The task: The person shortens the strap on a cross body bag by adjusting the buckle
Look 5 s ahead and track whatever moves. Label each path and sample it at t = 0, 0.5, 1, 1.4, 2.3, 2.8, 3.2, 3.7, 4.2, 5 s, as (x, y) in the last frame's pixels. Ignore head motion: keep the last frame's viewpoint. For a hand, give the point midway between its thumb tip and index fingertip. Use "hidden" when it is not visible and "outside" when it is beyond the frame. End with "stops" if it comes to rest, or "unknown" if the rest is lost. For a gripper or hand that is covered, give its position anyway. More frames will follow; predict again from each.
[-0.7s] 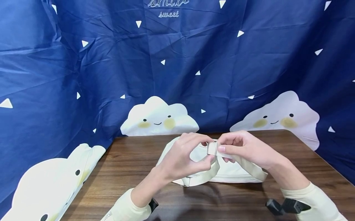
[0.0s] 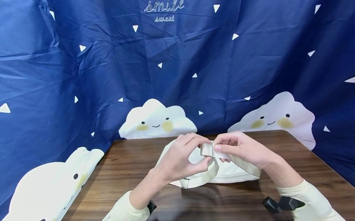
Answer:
white cross body bag with strap: (215, 165) (214, 162) (213, 164) (213, 164) (211, 165) (209, 164) (207, 162) (204, 158) (204, 157) (206, 160)
left hand: (213, 150) (209, 147) (212, 151) (209, 149) (214, 146) (208, 146) (194, 139) (182, 132) (184, 134) (200, 136)
right hand: (219, 151) (225, 149) (221, 152) (224, 150) (221, 149) (230, 139) (239, 132) (246, 126) (256, 118) (226, 133)

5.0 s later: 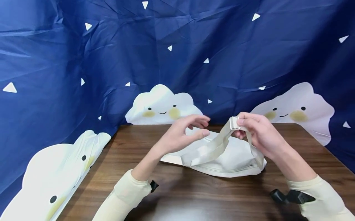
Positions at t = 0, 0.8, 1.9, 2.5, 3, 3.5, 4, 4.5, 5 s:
white cross body bag with strap: (217, 152) (216, 155) (217, 155) (216, 157) (216, 158) (215, 158) (214, 158) (213, 158) (211, 158)
left hand: (212, 127) (218, 138) (217, 138) (219, 141) (221, 141) (218, 136) (221, 140) (219, 140) (218, 140)
right hand: (241, 126) (225, 139) (228, 140) (227, 140) (228, 142) (232, 141) (228, 143) (229, 147) (228, 148)

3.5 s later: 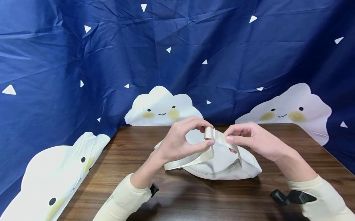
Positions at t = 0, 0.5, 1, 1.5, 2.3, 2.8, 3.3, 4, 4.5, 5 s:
left hand: (216, 136) (220, 140) (218, 141) (217, 140) (219, 142) (222, 144) (215, 144) (221, 138) (220, 137) (222, 142)
right hand: (231, 142) (227, 143) (228, 147) (227, 148) (223, 146) (231, 141) (245, 130) (234, 138) (227, 141) (224, 142)

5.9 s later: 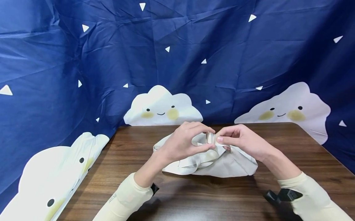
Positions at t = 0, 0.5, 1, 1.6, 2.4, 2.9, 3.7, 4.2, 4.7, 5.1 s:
white cross body bag with strap: (209, 157) (205, 155) (201, 149) (199, 149) (201, 150) (200, 149) (198, 147) stops
left hand: (217, 140) (212, 134) (213, 131) (212, 135) (216, 136) (218, 137) (216, 137) (215, 138) (215, 139) (212, 135)
right hand: (222, 141) (219, 142) (227, 135) (223, 141) (222, 136) (221, 136) (220, 138) (218, 137) (218, 139) (219, 136)

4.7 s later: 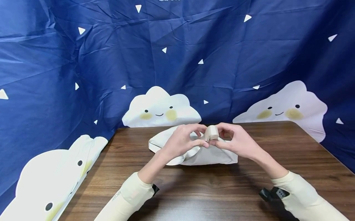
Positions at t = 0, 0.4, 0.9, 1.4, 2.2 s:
white cross body bag with strap: (195, 147) (195, 147) (197, 146) (198, 147) (205, 146)
left hand: (212, 138) (209, 135) (196, 128) (200, 133) (191, 126)
right hand: (215, 139) (217, 136) (221, 132) (221, 133) (224, 128)

